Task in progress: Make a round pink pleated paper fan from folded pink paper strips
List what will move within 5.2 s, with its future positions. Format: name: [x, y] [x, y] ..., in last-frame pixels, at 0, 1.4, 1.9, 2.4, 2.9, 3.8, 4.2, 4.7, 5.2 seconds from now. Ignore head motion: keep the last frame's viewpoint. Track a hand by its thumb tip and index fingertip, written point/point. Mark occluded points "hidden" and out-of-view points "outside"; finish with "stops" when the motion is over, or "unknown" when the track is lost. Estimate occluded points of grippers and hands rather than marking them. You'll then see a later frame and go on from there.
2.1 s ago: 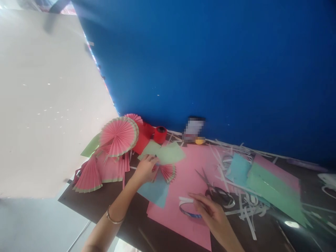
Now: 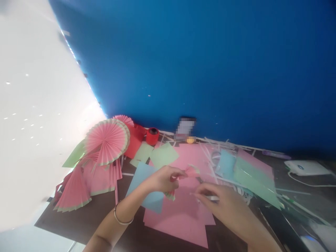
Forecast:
small pink pleated paper fan with green edge: [180, 180] [175, 186] [176, 186] [178, 182] [178, 181] [177, 183] [176, 182] [176, 186] [176, 187]
thin roll of white double-sided tape: [207, 197] [193, 189] [193, 188] [199, 186] [204, 183] [200, 184] [200, 184] [199, 185] [204, 182]
left hand: [173, 181]/[186, 180] [176, 191]/[182, 182] [180, 187]/[181, 181] [179, 182]/[176, 179] [187, 182]/[174, 178] [185, 181]/[179, 178] [186, 181]/[185, 178] [187, 179]/[187, 183] [187, 179]/[183, 185]
right hand: [196, 190]/[197, 196] [181, 182]/[182, 187] [184, 181]/[183, 185] [191, 179]/[188, 178] [194, 176]/[192, 177] [189, 176]/[190, 175] [194, 178]/[189, 179] [192, 177]/[189, 180] [193, 180]/[187, 180]

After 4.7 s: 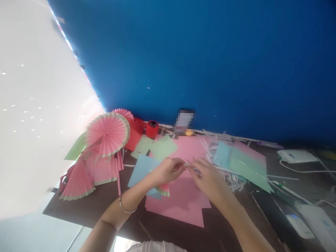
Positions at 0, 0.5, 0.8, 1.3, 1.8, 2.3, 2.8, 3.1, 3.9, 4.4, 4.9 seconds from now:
small pink pleated paper fan with green edge: [176, 174] [176, 175] [169, 178] [170, 172] [172, 170] [182, 169] [183, 167] [182, 166] [182, 166] [184, 162] [184, 165]
thin roll of white double-sided tape: [197, 172] [202, 169] [205, 166] [202, 174] [206, 170] [207, 169] [209, 167] stops
left hand: [187, 167]/[186, 171] [187, 167]/[183, 173] [184, 157]/[183, 165] [177, 159]/[184, 157] [180, 156]/[183, 152] [187, 169]/[186, 171] [188, 168]/[188, 175] [187, 168]/[187, 177] [186, 167]/[181, 176] [181, 161]/[180, 172] [184, 162]/[182, 169]
right hand: [191, 165]/[188, 169] [192, 168]/[187, 169] [203, 170]/[198, 171] [224, 167]/[211, 160] [208, 164]/[207, 170] [195, 157]/[195, 159] [191, 165]/[188, 165] [188, 167]/[184, 164] [188, 166]/[184, 163] [195, 166]/[194, 162] [190, 169]/[185, 165]

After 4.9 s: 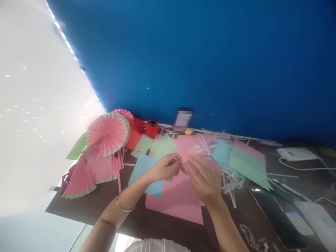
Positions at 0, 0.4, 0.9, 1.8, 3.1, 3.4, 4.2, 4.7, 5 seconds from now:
small pink pleated paper fan with green edge: [183, 162] [183, 165] [181, 166] stops
left hand: [182, 160]/[181, 167] [180, 163]/[179, 174] [178, 165]/[178, 176] [178, 165]/[181, 176] [179, 165]/[178, 178] [179, 164]/[179, 175] [177, 163]/[177, 175] [179, 162]/[180, 174] [177, 164]/[177, 175]
right hand: [188, 167]/[184, 163] [191, 168]/[184, 164] [190, 169]/[183, 167] [185, 168]/[181, 166] [184, 168]/[180, 168] [184, 167]/[182, 166] [184, 167]/[179, 166] stops

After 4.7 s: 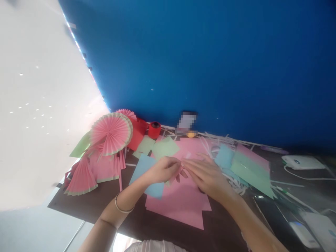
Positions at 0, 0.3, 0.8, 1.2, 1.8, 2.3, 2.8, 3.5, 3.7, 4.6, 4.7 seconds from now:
small pink pleated paper fan with green edge: [181, 167] [181, 168] [181, 165] [181, 163] [182, 159] [182, 158] [183, 158] [185, 159] stops
left hand: [181, 165]/[182, 177] [179, 167]/[179, 177] [180, 163]/[184, 174] [181, 162]/[182, 173] [181, 164]/[181, 172] [181, 166]/[182, 171] [180, 166]/[183, 170] [180, 165]/[183, 168] [178, 165]/[181, 169] [176, 165]/[182, 166] [178, 164]/[178, 173]
right hand: [190, 169]/[182, 166] [191, 170]/[181, 169] [187, 168]/[181, 167] [189, 166]/[184, 162] [186, 166]/[183, 159] [186, 164]/[183, 157] [187, 164]/[185, 162] [185, 162]/[183, 164] [184, 161]/[183, 164] [186, 160]/[184, 171] [187, 162]/[182, 167]

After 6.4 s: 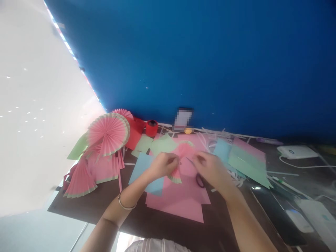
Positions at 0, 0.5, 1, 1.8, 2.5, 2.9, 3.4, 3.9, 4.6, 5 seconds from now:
small pink pleated paper fan with green edge: [180, 160] [183, 166] [182, 162] [182, 159] [185, 162] stops
left hand: [175, 161]/[176, 170] [183, 165]/[186, 174] [182, 160]/[186, 163] [180, 160]/[180, 156] [182, 163]/[185, 161] [183, 164]/[187, 163] [181, 165]/[188, 163] [180, 165]/[188, 165] [179, 164]/[186, 162] [179, 164]/[186, 162]
right hand: [194, 157]/[193, 162] [219, 164]/[218, 169] [193, 187]/[193, 182] [204, 173]/[199, 172] [206, 171]/[198, 164] [195, 173]/[188, 168] [194, 172]/[188, 167] [196, 169]/[191, 168] stops

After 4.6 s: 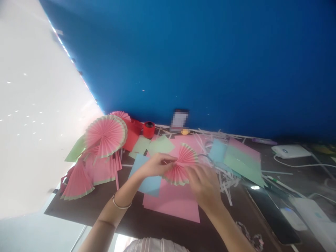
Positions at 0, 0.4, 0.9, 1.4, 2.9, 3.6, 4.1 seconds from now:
left hand: [174, 164]/[181, 162] [174, 164]/[181, 162] [174, 165]/[182, 163] [174, 165]/[182, 166] [175, 157]/[180, 155] [182, 167]/[182, 163] [180, 162]/[181, 164]
right hand: [190, 171]/[184, 168] [191, 171]/[185, 168] [189, 171]/[183, 167] [189, 171]/[182, 167] [193, 176]/[188, 162] [184, 177]/[176, 174] [184, 176]/[178, 169]

